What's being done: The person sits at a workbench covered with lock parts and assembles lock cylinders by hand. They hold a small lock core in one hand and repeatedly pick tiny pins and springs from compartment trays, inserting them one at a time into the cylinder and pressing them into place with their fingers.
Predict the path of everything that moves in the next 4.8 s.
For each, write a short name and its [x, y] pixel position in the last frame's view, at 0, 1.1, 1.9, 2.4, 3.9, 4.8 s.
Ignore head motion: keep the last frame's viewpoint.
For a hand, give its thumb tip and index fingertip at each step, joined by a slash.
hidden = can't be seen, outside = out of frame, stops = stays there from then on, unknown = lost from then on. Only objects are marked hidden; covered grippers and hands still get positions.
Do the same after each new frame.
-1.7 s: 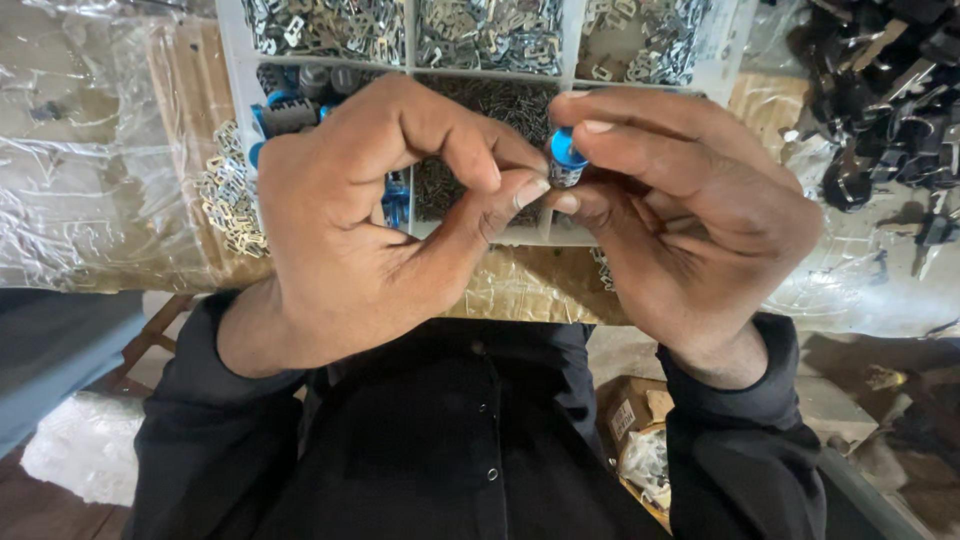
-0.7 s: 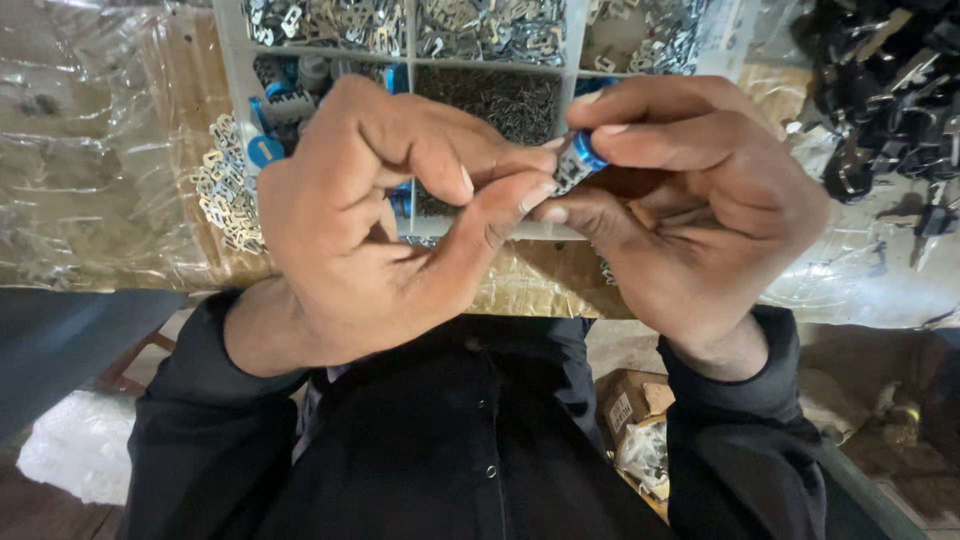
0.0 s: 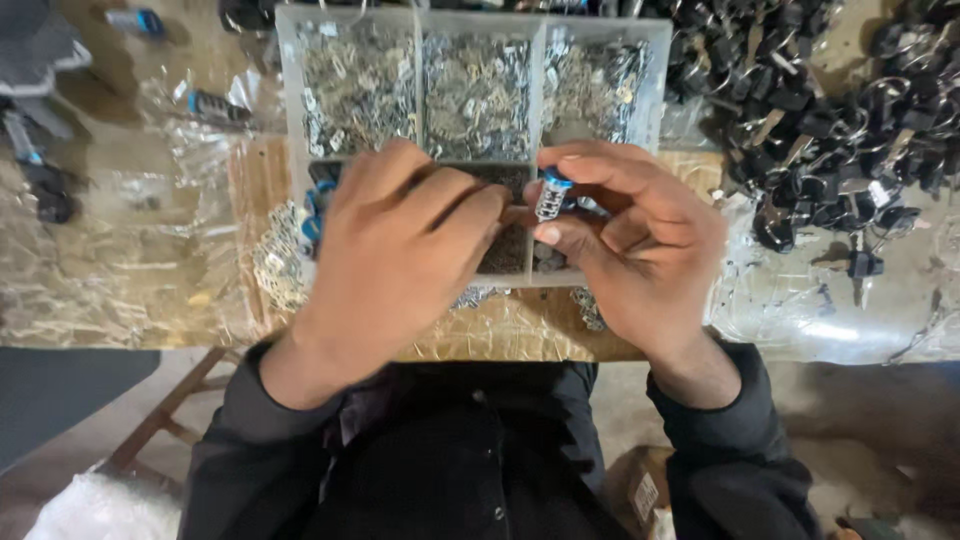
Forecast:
grey lock core with blue cap: [552, 197] [548, 229] [533, 241] [554, 208] [611, 411] [716, 366]
left hand: [490, 232]/[485, 205] [515, 235]/[504, 218] [521, 246]/[490, 229] [485, 231]/[493, 227] [653, 330]/[700, 288] [520, 368]/[537, 363]
right hand: [542, 229]/[561, 181] [535, 247]/[560, 207] [529, 245]/[552, 217] [539, 232]/[571, 187] [595, 433]/[631, 404] [687, 377]/[749, 352]

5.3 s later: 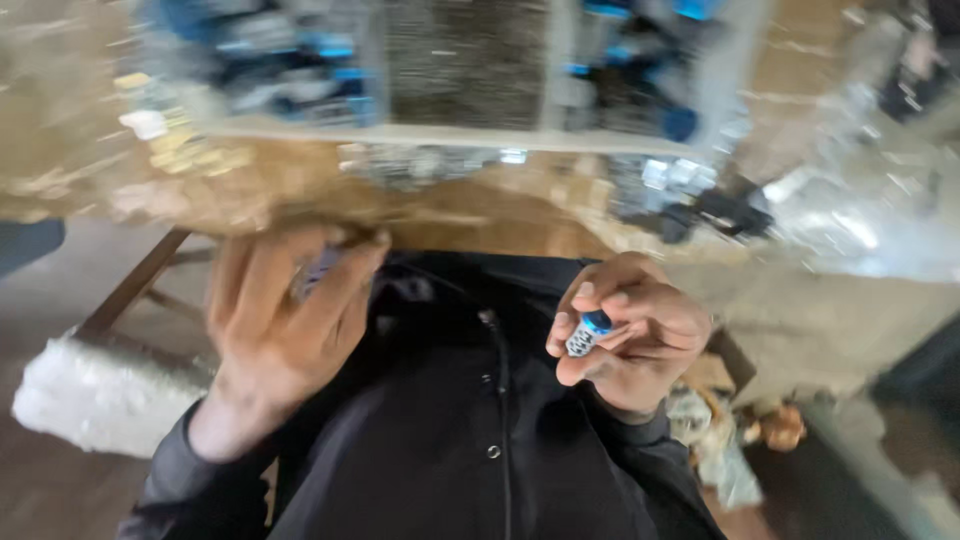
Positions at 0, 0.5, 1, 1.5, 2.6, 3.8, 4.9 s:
grey lock core with blue cap: [586, 334] [446, 346] [475, 311] [476, 331] [433, 326] [534, 310] [590, 347]
left hand: [369, 258]/[372, 242] [337, 243]/[296, 181] [345, 249]/[299, 172] [340, 275]/[327, 263] [353, 248]/[295, 181] [513, 323]/[531, 313] [479, 303]/[491, 280]
right hand: [570, 370]/[607, 306] [445, 370]/[450, 313] [463, 344]/[484, 288] [468, 360]/[489, 302] [437, 361]/[435, 294] [527, 349]/[545, 294] [583, 387]/[608, 328]

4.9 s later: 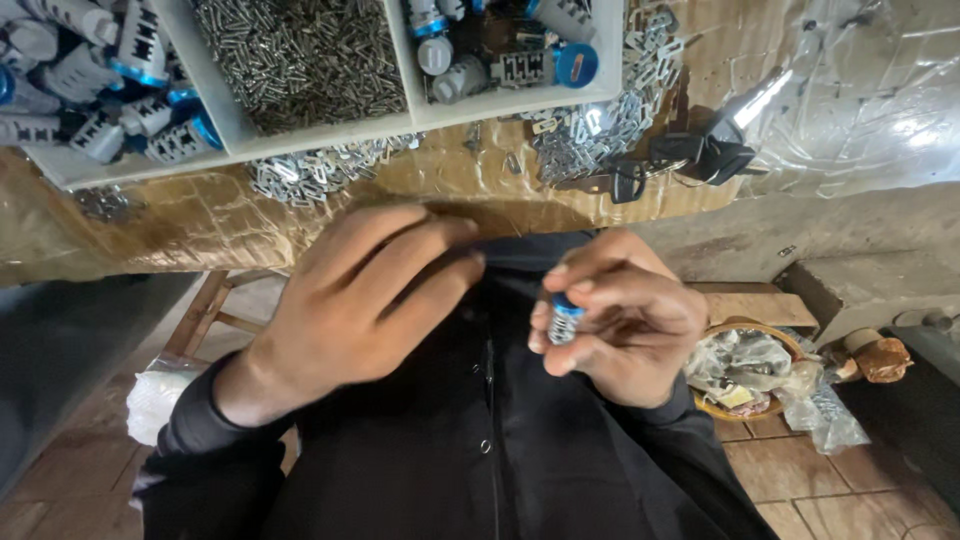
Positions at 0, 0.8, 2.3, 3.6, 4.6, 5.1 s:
grey lock core with blue cap: [564, 320] [486, 343] [515, 305] [515, 311] [578, 341] [548, 347]
left hand: [449, 289]/[451, 264] [463, 350]/[469, 340] [438, 312]/[444, 298] [481, 327]/[477, 327] [503, 241]/[494, 181] [486, 265]/[494, 239]
right hand: [564, 363]/[579, 296] [494, 375]/[492, 316] [516, 341]/[534, 275] [515, 342]/[522, 282] [586, 387]/[591, 323] [544, 382]/[554, 314]

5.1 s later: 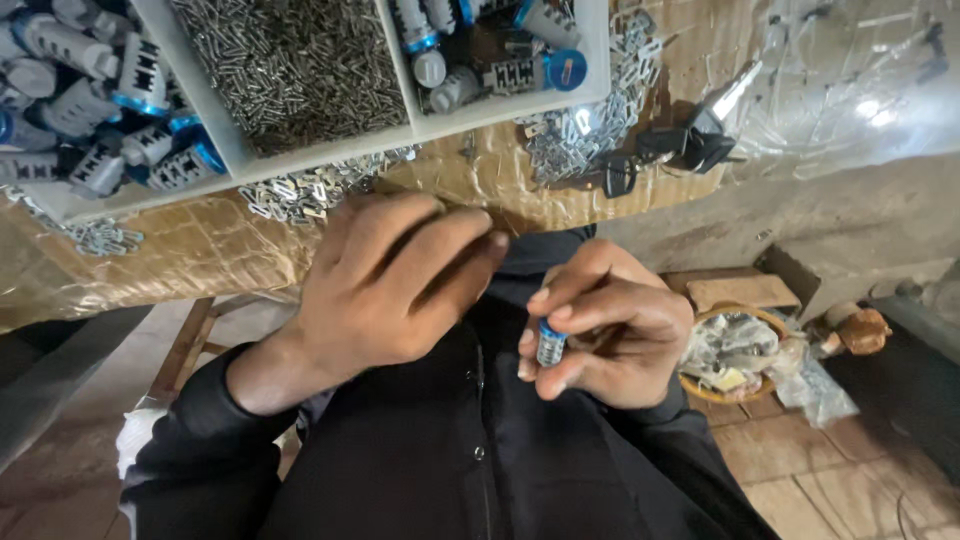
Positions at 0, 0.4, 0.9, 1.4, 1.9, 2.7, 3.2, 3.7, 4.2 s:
grey lock core with blue cap: [550, 342] [501, 312] [533, 299] [741, 263] [430, 336] [831, 75] hidden hidden hidden
bunch of black-headed keys: [672, 150] [672, 150] [672, 150] [680, 137] [402, 374] [771, 26] hidden hidden hidden
left hand: [483, 268]/[489, 241] [476, 332]/[468, 322] [522, 336]/[536, 324] [617, 185]/[622, 153] [367, 356]/[359, 337] [574, 128]/[539, 48] [367, 41]/[323, 23] [323, 15]/outside outside
right hand: [549, 377]/[553, 310] [503, 349]/[509, 281] [525, 344]/[536, 286] [749, 285]/[750, 257] [460, 343]/[445, 307] [782, 124]/[874, 78] [596, 41]/outside outside [377, 67]/outside

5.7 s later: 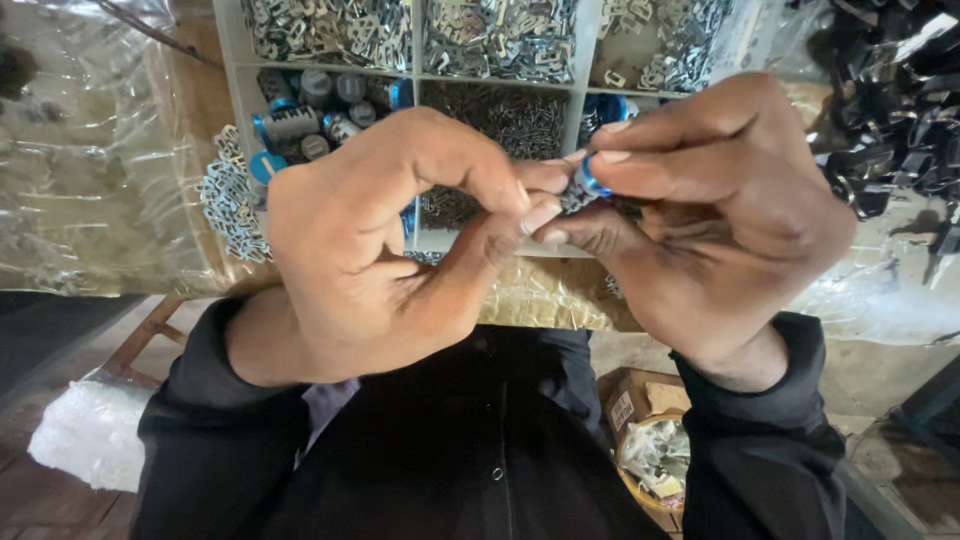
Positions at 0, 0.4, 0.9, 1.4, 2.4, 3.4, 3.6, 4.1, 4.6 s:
grey lock core with blue cap: [585, 185] [561, 221] [621, 135] [620, 145] [589, 184] [579, 182] [572, 185] [586, 191] [586, 203]
left hand: [528, 187]/[506, 185] [544, 229]/[518, 197] [495, 177]/[520, 159] [534, 172]/[526, 157] [540, 189]/[535, 181] [533, 185]/[495, 166] [537, 191]/[497, 177] [530, 191]/[482, 165] [542, 201]/[481, 174]
right hand: [577, 201]/[610, 170] [584, 218]/[600, 201] [604, 178]/[667, 100] [598, 188]/[659, 119] [577, 214]/[622, 162] [559, 213]/[607, 150] [555, 215]/[600, 162] [556, 214]/[617, 160] [550, 208]/[622, 178]

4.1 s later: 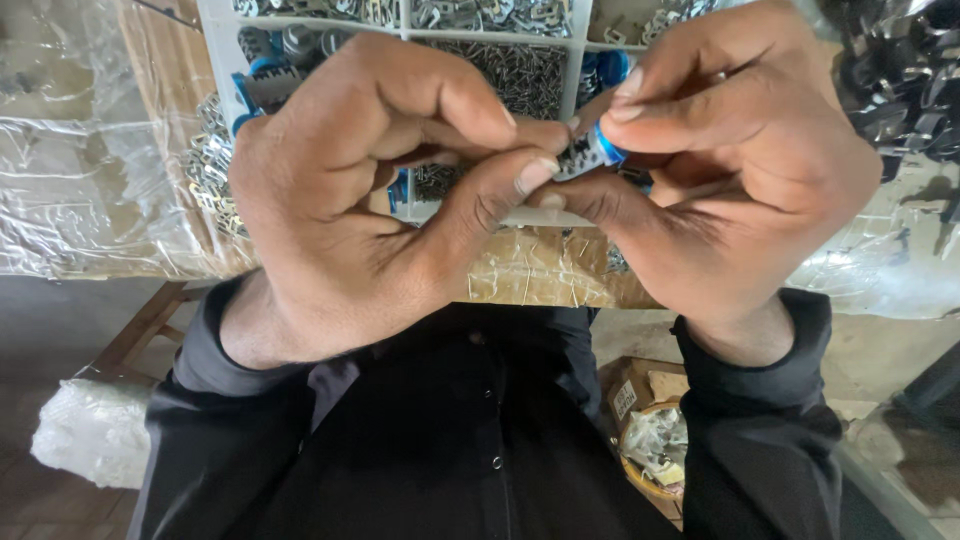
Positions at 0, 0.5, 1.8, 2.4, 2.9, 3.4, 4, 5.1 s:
grey lock core with blue cap: [586, 154] [587, 167] [594, 365] [856, 425] [717, 361] [563, 377] [524, 347] [473, 369]
bunch of black-headed keys with a lock core on one key: hidden hidden hidden [779, 341] [717, 260] stops
left hand: [528, 151]/[477, 121] [540, 159]/[475, 128] [733, 134]/[770, 106] [692, 353]/[723, 343] [495, 307]/[521, 299] [411, 316]/[435, 298] [414, 314]/[414, 313] [387, 287]/[332, 218]
right hand: [556, 181]/[619, 120] [549, 174]/[625, 139] [568, 381]/[613, 362] [802, 417]/[898, 420] [679, 375]/[770, 345] [549, 404]/[574, 361] [504, 376]/[535, 322] [471, 403]/[477, 347]

